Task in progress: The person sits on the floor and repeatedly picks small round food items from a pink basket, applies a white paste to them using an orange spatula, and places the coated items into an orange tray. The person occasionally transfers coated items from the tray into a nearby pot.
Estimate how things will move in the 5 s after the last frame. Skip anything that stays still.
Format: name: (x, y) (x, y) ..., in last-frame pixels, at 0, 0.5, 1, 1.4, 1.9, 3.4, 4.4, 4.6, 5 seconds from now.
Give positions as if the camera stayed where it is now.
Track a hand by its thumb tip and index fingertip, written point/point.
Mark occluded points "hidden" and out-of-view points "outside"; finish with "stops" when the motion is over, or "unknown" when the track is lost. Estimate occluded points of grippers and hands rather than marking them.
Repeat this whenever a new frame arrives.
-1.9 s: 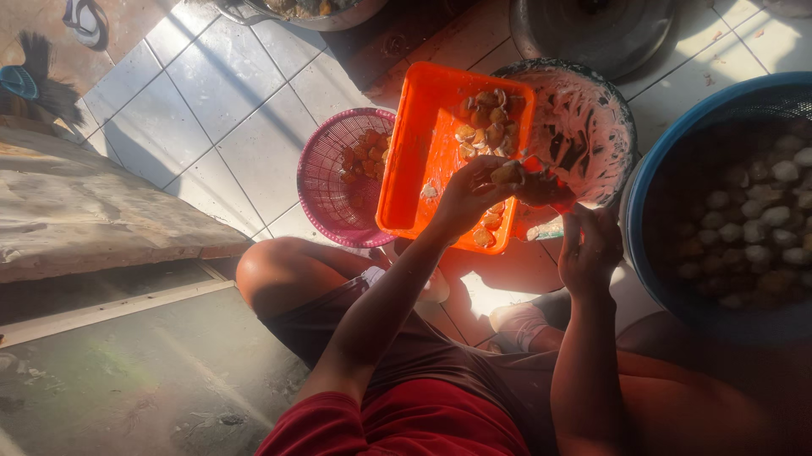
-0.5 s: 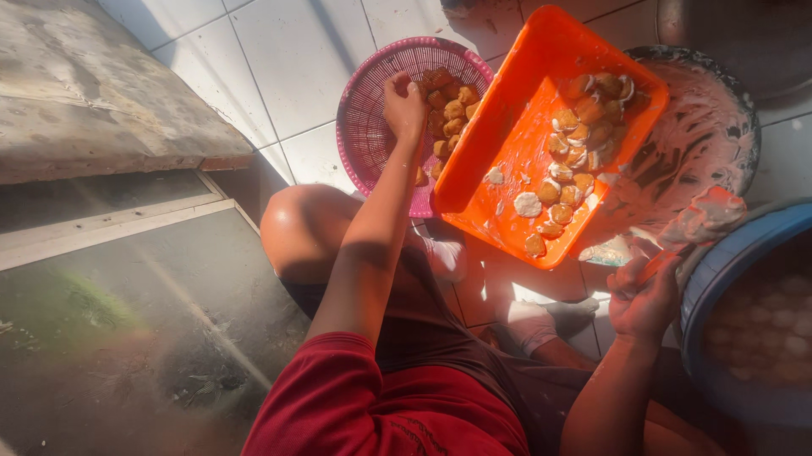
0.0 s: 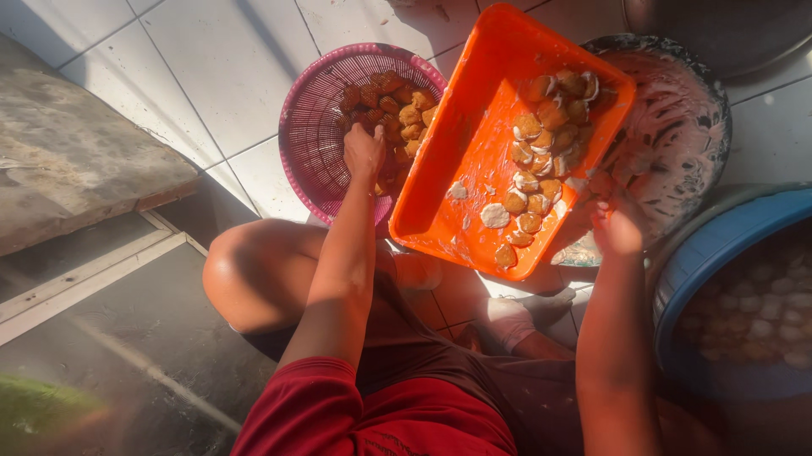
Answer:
orange spatula: (599, 196) (649, 128) (688, 226) (683, 272) (689, 272) (656, 268) (679, 263) (677, 242) (597, 202)
round brown food piece: hidden (339, 131) (523, 195) (613, 257) (616, 280) (647, 260) (543, 85) hidden hidden
left hand: (380, 127)/(363, 133) (336, 130)/(338, 132) (525, 184)/(539, 190) (612, 273)/(614, 246) (613, 293)/(616, 268) (625, 279)/(631, 243) (532, 107)/(533, 95) (487, 93)/(489, 70) (410, 157)/(382, 131)
right hand: (618, 180)/(608, 178) (642, 145)/(633, 143) (635, 245)/(636, 250) (609, 291)/(622, 283) (629, 283)/(634, 277) (652, 293)/(650, 280) (670, 286)/(633, 283) (670, 258)/(641, 248) (603, 198)/(600, 193)

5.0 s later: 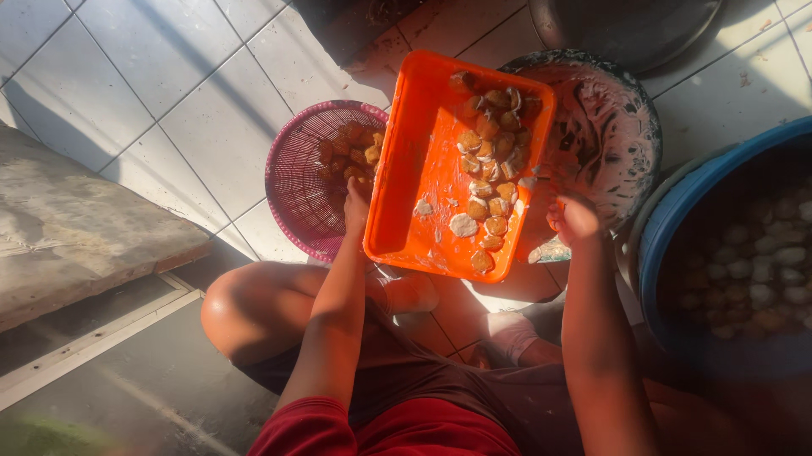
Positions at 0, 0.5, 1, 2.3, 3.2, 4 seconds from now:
orange spatula: (553, 198) (596, 130) (580, 195) (585, 221) (588, 215) (552, 212)
round brown food piece: hidden (347, 185) (428, 167) hidden (545, 241) (523, 207)
left hand: (378, 187)/(352, 170) (351, 184)/(345, 180) (432, 188)/(414, 151) (372, 189)/(369, 181) (542, 258)/(547, 231) (523, 222)/(515, 205)
right hand: (557, 192)/(554, 189) (602, 142)/(587, 147) (554, 223)/(553, 235) (555, 238)/(554, 240) (557, 247)/(550, 243) (552, 238)/(536, 248)

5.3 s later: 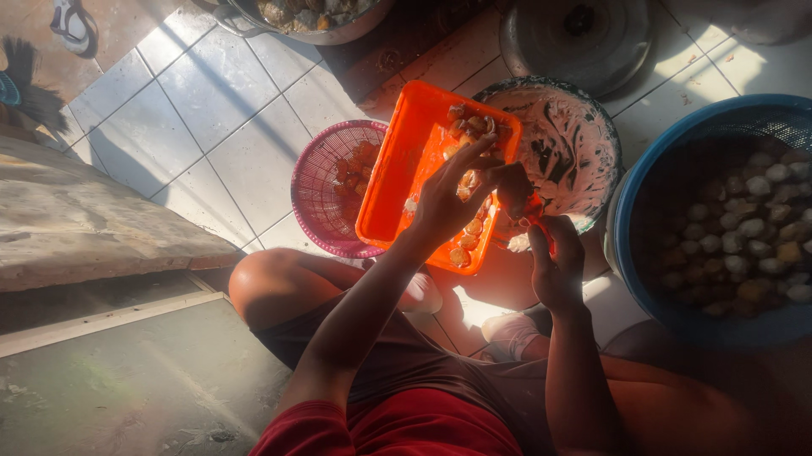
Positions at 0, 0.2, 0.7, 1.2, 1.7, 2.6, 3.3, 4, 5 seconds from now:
orange spatula: (523, 203) (514, 212) (485, 212) (571, 193) (542, 184) (573, 146) (576, 196) (537, 203) (558, 194)
round brown food piece: (497, 177) (496, 177) (466, 157) (446, 139) stops
round brown food piece: hidden hidden hidden hidden hidden hidden (521, 224) (514, 230) (349, 191)
left hand: (495, 184)/(491, 138) (504, 193)/(476, 136) (477, 174)/(451, 126) (442, 151)/(418, 114) (373, 213)/(347, 206) (341, 194)/(340, 194) (512, 223)/(519, 213) (511, 232)/(508, 226) (364, 209)/(349, 195)
right hand: (534, 231)/(529, 225) (523, 231)/(501, 238) (500, 236)/(493, 239) (574, 214)/(554, 216) (543, 192)/(541, 188) (572, 172)/(565, 173) (520, 228)/(533, 224) (515, 239)/(515, 231) (538, 224)/(531, 222)

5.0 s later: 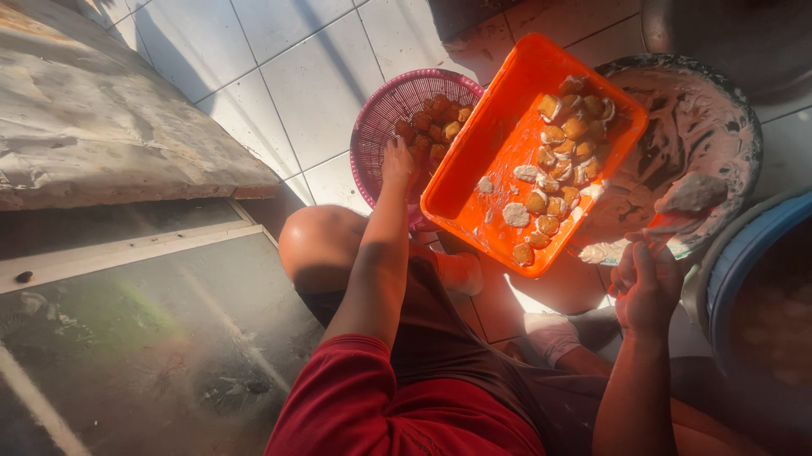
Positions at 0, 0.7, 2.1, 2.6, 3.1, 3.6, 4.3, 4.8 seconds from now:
orange spatula: (676, 215) (806, 220) (801, 227) outside (777, 227) (728, 223) (720, 237) (726, 205)
round brown food piece: hidden (449, 88) (744, 207) (739, 193) (711, 191) (717, 196) (696, 213) (619, 134)
left hand: (414, 156)/(401, 137) (451, 86)/(445, 78) (723, 218)/(738, 159) (744, 231)/(755, 140) (698, 204)/(732, 144) (721, 220)/(727, 141) (703, 228)/(743, 148) (629, 163)/(624, 116)
right hand: (637, 242)/(627, 237) (773, 257)/(752, 257) outside/(796, 247) outside (778, 269)/(777, 249) (742, 262)/(689, 264) (736, 279)/(725, 261) (743, 263)/(706, 255)

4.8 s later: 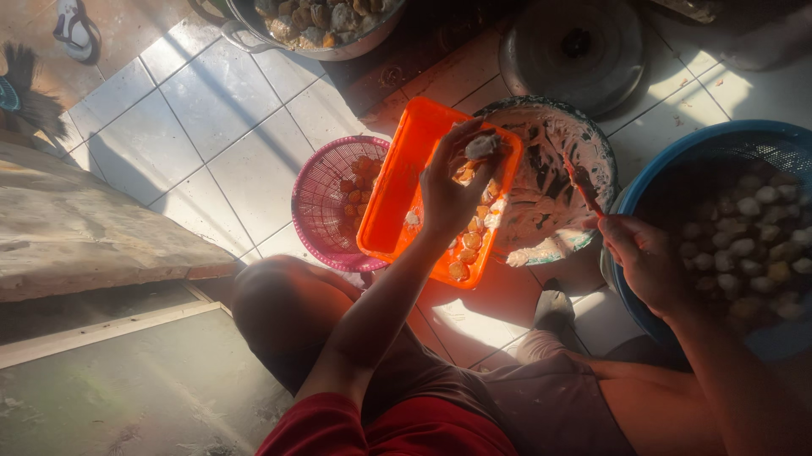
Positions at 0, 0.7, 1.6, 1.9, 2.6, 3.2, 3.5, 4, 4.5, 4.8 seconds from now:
orange spatula: (579, 184) (571, 199) (535, 268) (538, 263) (654, 184) (653, 192) (650, 186) (621, 194) (614, 196) (607, 196)
round brown food piece: (481, 147) (447, 164) stops
round brown food piece: hidden hidden hidden hidden (573, 213) (613, 233) (615, 229) (594, 241) (599, 235) (597, 243)
left hand: (495, 166)/(477, 133) (369, 137)/(355, 128) (367, 232)/(359, 231) (356, 223)/(351, 223) (572, 205)/(576, 207) (592, 226)/(599, 222) (605, 247)/(604, 220) (594, 244)/(588, 234) (590, 238)/(584, 228) (596, 249)/(589, 240)
right hand: (604, 223)/(582, 226) (585, 218)/(584, 210) (560, 264)/(556, 263) (550, 264)/(551, 279) (624, 234)/(619, 231) (634, 239)/(614, 234) (626, 237)/(613, 232) (601, 249)/(596, 239) (604, 246)/(605, 234) (600, 252)/(601, 239)

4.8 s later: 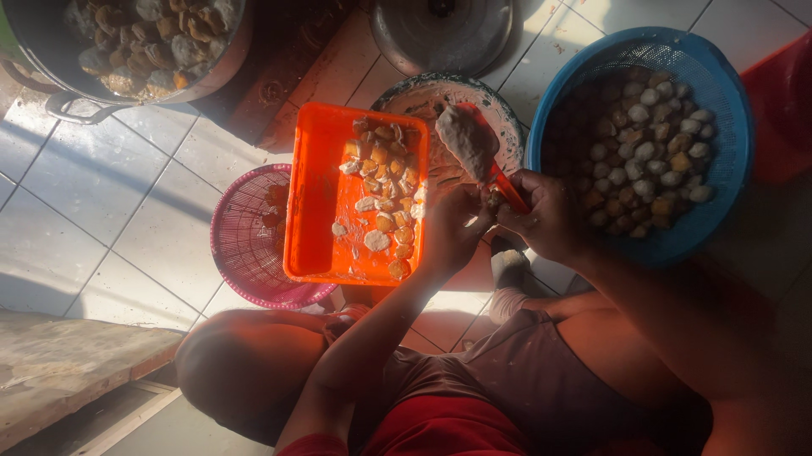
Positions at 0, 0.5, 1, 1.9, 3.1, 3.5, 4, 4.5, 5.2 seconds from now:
orange spatula: (481, 155) (503, 140) (505, 132) (485, 159) (528, 135) (528, 134) (459, 178) (457, 228) (548, 136)
round brown food piece: (491, 201) (488, 201) (496, 192) (441, 161) (395, 152) hidden hidden hidden hidden
left hand: (493, 207)/(485, 200) (474, 204)/(482, 201) (479, 199)/(492, 187) (418, 173)/(437, 163) (415, 175)/(417, 167) (378, 175)/(374, 160) (256, 203)/(246, 196) (306, 274)/(303, 268) (226, 228)/(214, 205)
right hand: (494, 210)/(492, 197) (510, 201)/(504, 198) (511, 192)/(505, 186) (513, 181)/(508, 175) (548, 155)/(523, 181) (544, 157)/(525, 178) (479, 190)/(483, 188) (466, 225)/(456, 222) (564, 167)/(555, 177)

